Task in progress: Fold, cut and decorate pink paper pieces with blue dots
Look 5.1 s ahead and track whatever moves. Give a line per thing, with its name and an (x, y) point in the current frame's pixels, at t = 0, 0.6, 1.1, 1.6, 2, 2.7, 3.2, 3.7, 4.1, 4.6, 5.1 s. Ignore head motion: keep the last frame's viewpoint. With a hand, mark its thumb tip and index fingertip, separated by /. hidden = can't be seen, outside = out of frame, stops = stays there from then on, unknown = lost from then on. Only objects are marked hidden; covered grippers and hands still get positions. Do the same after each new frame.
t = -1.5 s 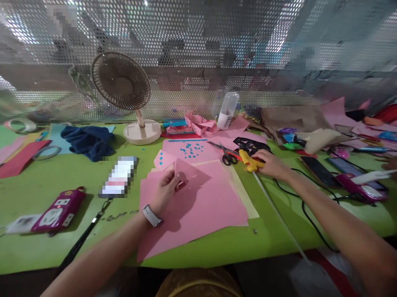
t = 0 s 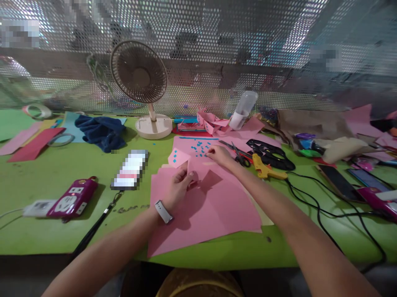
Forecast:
tiny blue paper diamond: (207, 153) (197, 162) (196, 164) (197, 164) (195, 165) stops
right hand: (207, 154)/(208, 155) (198, 161)/(201, 163) (196, 162)/(199, 164) (196, 162)/(200, 165) (197, 165)/(199, 167) (200, 162)/(203, 165) (200, 165)/(202, 167) (198, 168)/(199, 169) stops

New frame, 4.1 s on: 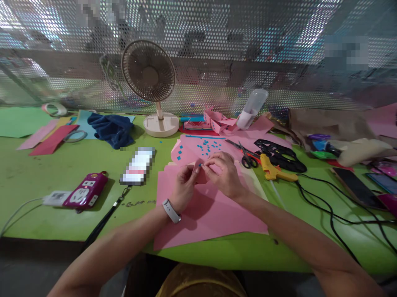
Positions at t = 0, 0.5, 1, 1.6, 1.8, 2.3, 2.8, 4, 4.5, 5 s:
tiny blue paper diamond: (201, 165) (200, 165) (201, 165) (201, 165) (202, 165) (201, 165) (201, 166) hidden (204, 163) (192, 156)
left hand: (202, 168)/(202, 170) (201, 168)/(201, 169) (201, 168)/(202, 168) (201, 169)/(202, 169) (201, 169)/(202, 169) (201, 169)/(201, 170) (202, 168)/(202, 173) (200, 165)/(201, 172) (206, 172)/(205, 167) (197, 165)/(194, 163)
right hand: (205, 165)/(205, 168) (205, 166)/(204, 166) (204, 166)/(203, 166) (205, 165)/(204, 168) (204, 165)/(205, 167) (204, 166)/(205, 168) (207, 163)/(209, 163) (201, 166)/(203, 171) (207, 162)/(209, 166) (236, 123)/(234, 129)

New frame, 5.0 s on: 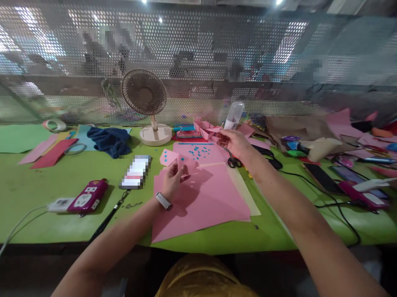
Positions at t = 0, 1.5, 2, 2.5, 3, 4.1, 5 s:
yellow hot glue gun: (254, 169) (254, 169) (254, 169) (254, 169) (254, 169) (252, 168) (219, 175)
tiny blue paper diamond: (182, 159) (177, 157) (177, 156) (179, 158) (179, 157) (186, 158) (192, 161)
left hand: (187, 166)/(185, 165) (181, 162)/(180, 163) (182, 162)/(180, 162) (183, 163)/(181, 162) (183, 163)/(182, 163) (189, 166)/(187, 165) (195, 170)/(194, 169)
right hand: (217, 131)/(217, 135) (214, 156)/(212, 151) (197, 153)/(197, 146) (199, 159)/(196, 154) (201, 152)/(200, 151) (262, 174)/(254, 165) (216, 185)/(215, 181)

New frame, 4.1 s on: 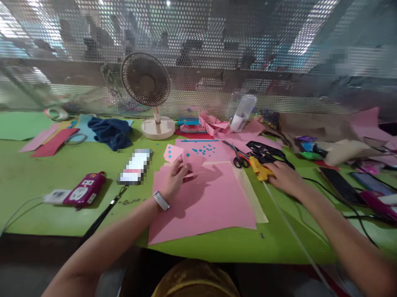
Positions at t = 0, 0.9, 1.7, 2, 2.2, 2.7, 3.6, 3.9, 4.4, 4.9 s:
yellow hot glue gun: (261, 170) (223, 174) (221, 177) stops
small folded pink paper piece: (192, 160) (196, 164) (200, 165) stops
tiny blue paper diamond: (188, 155) (195, 159) (198, 161) stops
left hand: (191, 165)/(189, 163) (198, 170)/(197, 168) (199, 171)/(199, 171) stops
right hand: (270, 176)/(263, 166) (220, 187)/(220, 183) (215, 190)/(218, 188) (215, 190)/(218, 188) (215, 190)/(218, 188) (215, 189)/(215, 187) (216, 188)/(215, 187) (215, 189)/(216, 188) stops

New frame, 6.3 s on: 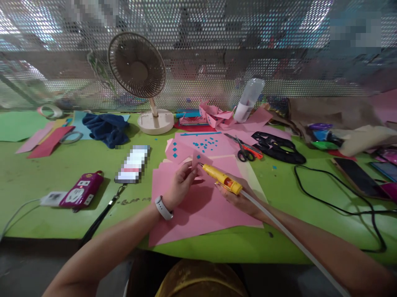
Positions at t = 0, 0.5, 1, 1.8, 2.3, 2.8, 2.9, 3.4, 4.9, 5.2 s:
yellow hot glue gun: (224, 180) (243, 174) (268, 157) (267, 161) stops
small folded pink paper piece: (201, 162) (198, 162) (190, 156) (173, 143) (175, 144) (185, 152) (186, 155) (190, 156) (193, 160) (193, 160)
tiny blue paper diamond: (198, 157) (195, 154) (185, 150) (166, 138) (168, 140) (179, 147) (181, 149) (187, 151) (192, 157) (191, 156)
tiny blue paper diamond: hidden hidden hidden (196, 144) (196, 144) (201, 140) (195, 151) (191, 158) (193, 162) (193, 161)
left hand: (199, 169)/(200, 165) (198, 167)/(198, 163) (191, 162)/(189, 162) (175, 150)/(172, 148) (176, 150)/(173, 148) (185, 158)/(184, 156) (188, 161)/(187, 158) (191, 163)/(191, 161) (193, 163)/(195, 165) (194, 164)/(194, 167)
right hand: (217, 188)/(219, 188) (229, 179)/(233, 174) (266, 165)/(267, 157) (200, 143)/(199, 144) (199, 146)/(198, 146) (200, 143)/(203, 143) (196, 150)/(199, 150) (194, 160)/(194, 160) (196, 161)/(196, 164) (196, 162)/(196, 163)

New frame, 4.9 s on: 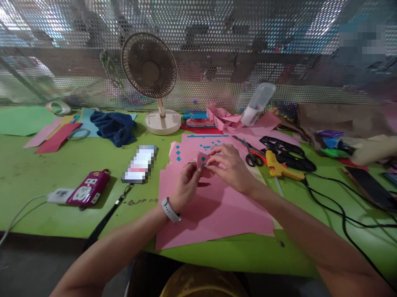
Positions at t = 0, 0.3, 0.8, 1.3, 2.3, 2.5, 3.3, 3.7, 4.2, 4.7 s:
yellow hot glue gun: (279, 167) (279, 167) (279, 167) (279, 167) (279, 167) (279, 167) (279, 167) (274, 165) (275, 163) (305, 146)
tiny blue paper diamond: (203, 159) (202, 158) (198, 156) (199, 156) (200, 160) (198, 162) (199, 151) (197, 150) (202, 151) (202, 150)
tiny blue paper diamond: (204, 165) (204, 164) (200, 163) (201, 163) hidden hidden (201, 156) (199, 156) (203, 157) (203, 156)
right hand: (207, 164)/(207, 167) (206, 165)/(207, 166) (208, 164)/(202, 162) (211, 161)/(207, 156) (209, 161)/(206, 155) (208, 162)/(205, 156) (266, 142)/(258, 135) (285, 173)/(276, 159) (280, 172)/(272, 157) (288, 153)/(281, 148)

